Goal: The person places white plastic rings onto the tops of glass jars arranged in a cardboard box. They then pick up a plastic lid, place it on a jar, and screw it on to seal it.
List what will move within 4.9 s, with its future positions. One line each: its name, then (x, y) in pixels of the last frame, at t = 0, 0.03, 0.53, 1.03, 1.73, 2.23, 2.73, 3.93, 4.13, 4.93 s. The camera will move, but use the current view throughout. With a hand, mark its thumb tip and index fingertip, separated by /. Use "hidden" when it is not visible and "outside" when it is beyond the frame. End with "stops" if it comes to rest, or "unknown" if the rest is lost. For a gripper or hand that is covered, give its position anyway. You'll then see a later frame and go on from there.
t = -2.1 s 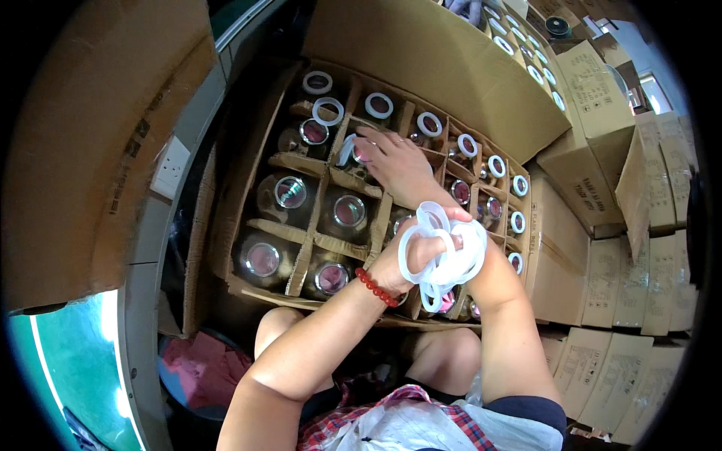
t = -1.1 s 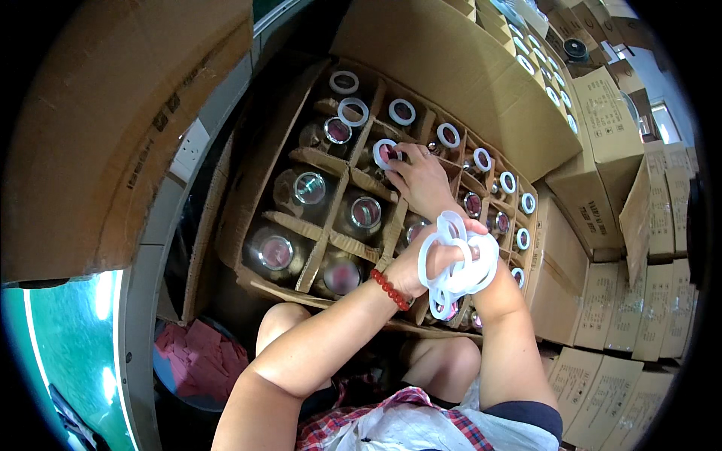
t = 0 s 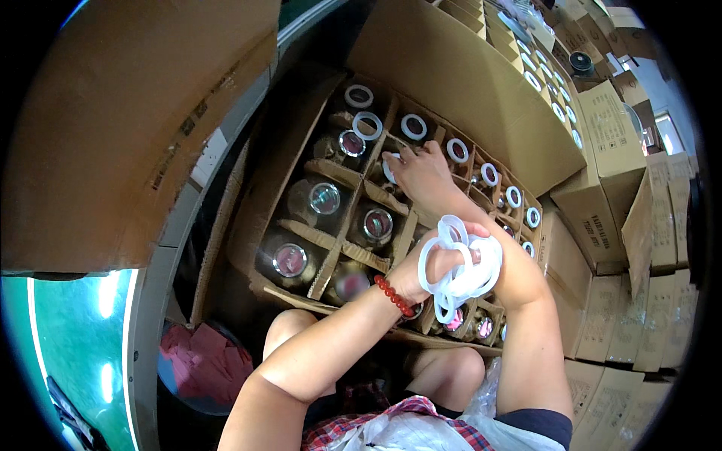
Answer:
bunch of white plastic rings: (459, 264) (459, 263) (449, 252) (455, 254) (450, 248) (398, 203) (415, 214) (400, 193) stops
white plastic ring: (367, 125) (367, 125) (351, 117) (358, 139) (339, 140) (354, 143) stops
white plastic ring: hidden hidden hidden hidden hidden hidden (437, 243) (478, 215) stops
white plastic ring: hidden hidden hidden hidden hidden hidden hidden (414, 258) (414, 258) (503, 219)
left hand: (476, 255)/(486, 233) (475, 253)/(485, 231) (465, 238)/(477, 215) (470, 242)/(482, 219) (467, 236)/(478, 212) (395, 173)/(417, 165) (412, 192)/(426, 179) (395, 169)/(406, 170) (401, 171)/(410, 170) (405, 173)/(413, 169)
right hand: (401, 169)/(391, 154) (399, 164)/(391, 149) (365, 124)/(363, 109) (368, 133)/(369, 126) (340, 143)/(339, 124) (417, 147)/(416, 128) (455, 261)/(465, 233) (476, 231)/(479, 222) (474, 233)/(476, 221) (506, 235)/(504, 226)

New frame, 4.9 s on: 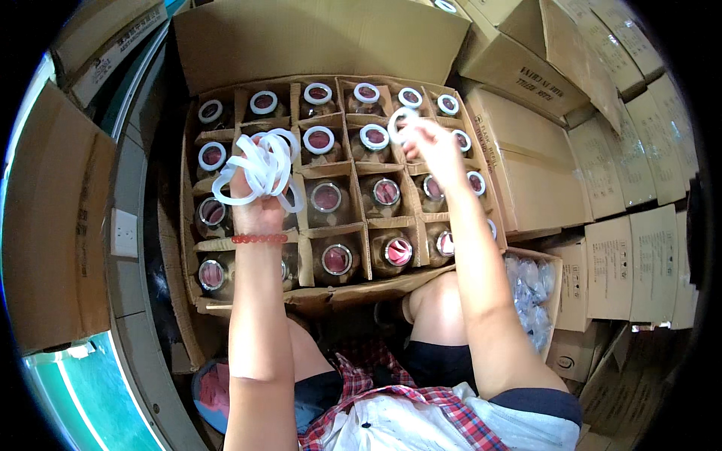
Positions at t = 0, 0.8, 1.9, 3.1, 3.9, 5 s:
bunch of white plastic rings: (261, 168) (273, 167) (269, 167) (301, 211) (290, 229) (325, 243)
white plastic ring: (403, 125) (425, 139) (421, 137) (427, 142) stops
left hand: (246, 153)/(256, 143) (255, 153)/(266, 142) (252, 151)/(264, 141) (284, 189)/(301, 180) (271, 221)/(292, 190) (316, 219)/(336, 208)
right hand: (405, 138)/(400, 131) (428, 144)/(428, 138) (419, 144)/(410, 123) (380, 155)/(363, 134) (375, 149)/(373, 136) (441, 203)/(441, 195)

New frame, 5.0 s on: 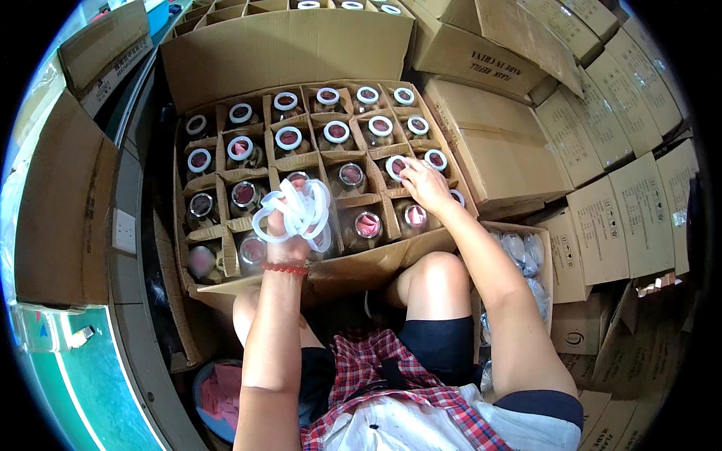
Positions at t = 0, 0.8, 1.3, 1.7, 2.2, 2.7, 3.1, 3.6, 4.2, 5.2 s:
bunch of white plastic rings: (294, 213) (286, 215) (288, 214) (300, 210) (285, 204) (280, 207) (280, 208) (278, 207) (276, 207) (271, 210)
white plastic ring: hidden hidden hidden (332, 170) (419, 210) stops
left hand: (284, 192)/(301, 182) (265, 201)/(292, 182) (270, 196)/(296, 179) (281, 188)/(305, 178) (261, 189)/(284, 173) (257, 191)/(280, 174) (257, 194)/(279, 176) (254, 195)/(276, 174) (251, 196)/(276, 172) (250, 190)/(269, 174)
right hand: (405, 180)/(403, 173) (401, 170)/(391, 153) (339, 196)/(334, 183) (348, 168)/(341, 167) (428, 221)/(427, 213) (424, 217)/(413, 205) (425, 219)/(411, 204) (421, 218)/(409, 202) (424, 222)/(416, 213) (431, 205)/(421, 195)

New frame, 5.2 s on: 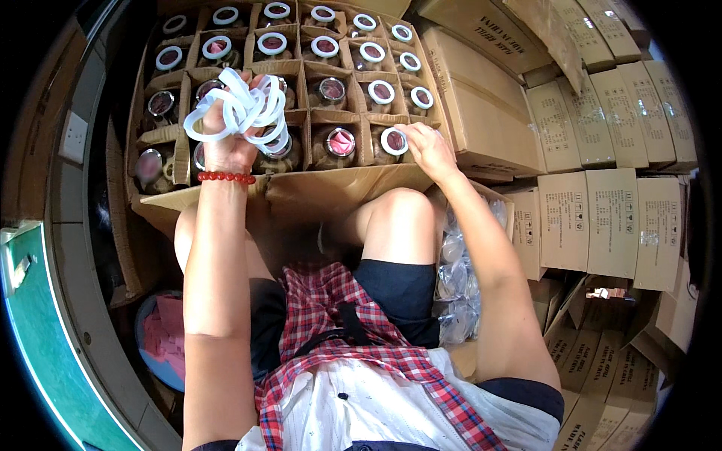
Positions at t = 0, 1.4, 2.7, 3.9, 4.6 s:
bunch of white plastic rings: (239, 110) (235, 116) (251, 115) (218, 118) (222, 120)
white plastic ring: hidden hidden (332, 64) (333, 87) (333, 87)
white plastic ring: hidden hidden hidden (256, 124) (341, 144)
left hand: (222, 85)/(246, 75) (214, 96)/(240, 80) (227, 100)/(249, 88) (198, 104)/(223, 86) (207, 107)/(235, 88)
right hand: (408, 140)/(400, 127) (411, 142)/(406, 131) (338, 78)/(337, 66) (281, 125)/(278, 113) (351, 165)/(346, 152)

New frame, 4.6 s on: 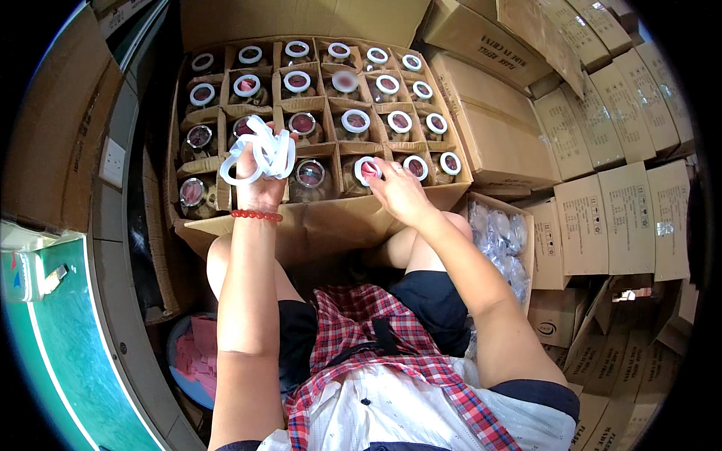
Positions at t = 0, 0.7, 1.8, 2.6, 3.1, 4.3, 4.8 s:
bunch of white plastic rings: (261, 152) (243, 160) (217, 166) (207, 166) stops
white plastic ring: hidden hidden (303, 169) (306, 162) (314, 178) (310, 183) (312, 188)
left hand: (247, 140)/(269, 124) (238, 146)/(250, 136) (211, 152)/(222, 147) (201, 151)/(212, 145) stops
right hand: (378, 190)/(372, 178) (371, 187)/(365, 165) (314, 132)/(310, 123) (307, 169)/(310, 162) (327, 190)/(315, 182) (330, 193)/(317, 191) (330, 195)/(312, 182)

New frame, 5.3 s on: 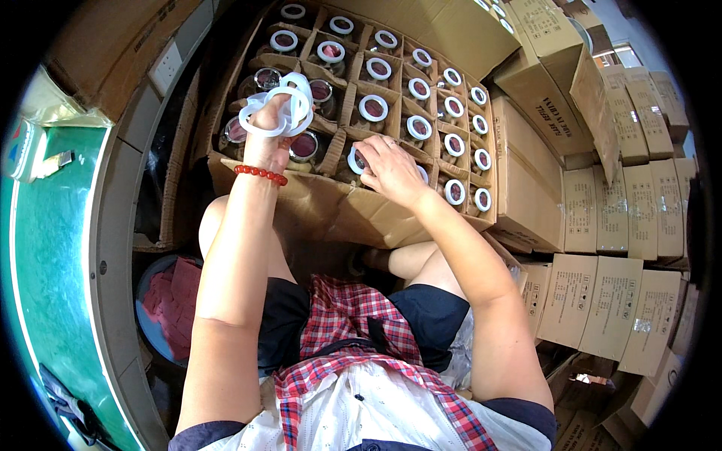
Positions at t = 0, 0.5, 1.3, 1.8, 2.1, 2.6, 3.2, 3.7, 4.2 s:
bunch of white plastic rings: (279, 106) (279, 107) (275, 111) (284, 123) (261, 116) (284, 127) (227, 114) (243, 112) (211, 113)
white plastic ring: hidden hidden hidden (313, 100) (340, 86) (318, 100) (319, 90) (322, 89) hidden
white plastic ring: hidden hidden hidden hidden hidden hidden (240, 88) (264, 88) (269, 76)
left hand: (283, 94)/(293, 90) (284, 92)/(295, 89) (283, 97)/(293, 94) (298, 110)/(302, 99) (279, 97)/(281, 90) (313, 105)/(313, 107) (234, 87)/(231, 92) (253, 86)/(253, 87) (209, 92)/(212, 86)
right hand: (367, 173)/(360, 145) (367, 173)/(359, 150) (379, 165)/(377, 147) (333, 117)/(322, 94) (344, 106)/(347, 96) (324, 119)/(324, 109) (330, 103)/(326, 96) (323, 108)/(316, 81) (284, 78)/(279, 71)

